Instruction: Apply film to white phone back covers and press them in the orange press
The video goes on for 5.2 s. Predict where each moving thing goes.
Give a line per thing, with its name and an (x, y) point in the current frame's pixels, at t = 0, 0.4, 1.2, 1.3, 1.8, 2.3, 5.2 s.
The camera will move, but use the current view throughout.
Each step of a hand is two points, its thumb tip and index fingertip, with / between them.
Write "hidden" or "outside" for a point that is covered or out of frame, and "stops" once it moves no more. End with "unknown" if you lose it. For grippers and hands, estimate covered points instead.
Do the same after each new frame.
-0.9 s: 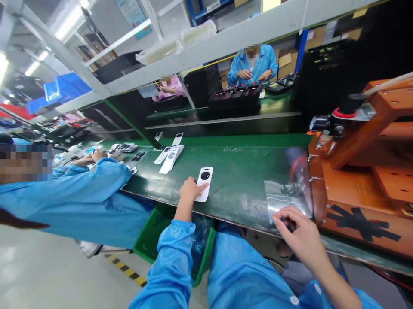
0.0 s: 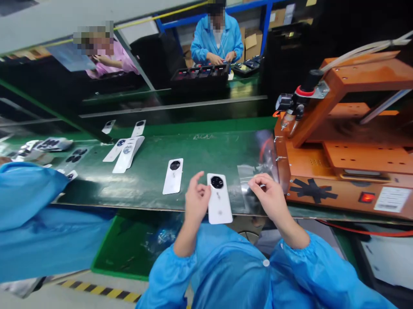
white phone back cover: (219, 198) (233, 203) (230, 202) (230, 202) (229, 202) (229, 202) (357, 162)
left hand: (203, 187)/(199, 178) (223, 209)/(221, 199) (230, 222)/(221, 203) stops
right hand: (247, 183)/(247, 189) (239, 181)/(238, 185) (224, 185)/(226, 190) (224, 184)/(226, 189) (225, 184)/(226, 188) (225, 185)/(227, 183) (368, 180)/(352, 167)

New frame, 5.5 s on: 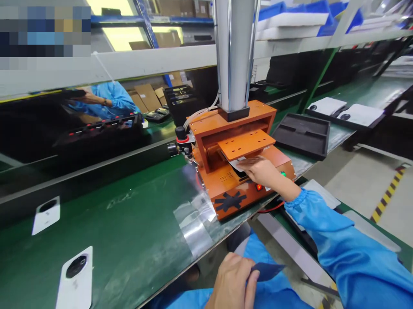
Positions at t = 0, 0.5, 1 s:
left hand: (252, 273)/(256, 273) (244, 234)/(246, 237) (240, 226)/(241, 232)
right hand: (245, 170)/(235, 166) (260, 189)/(256, 177) (289, 188)/(284, 176)

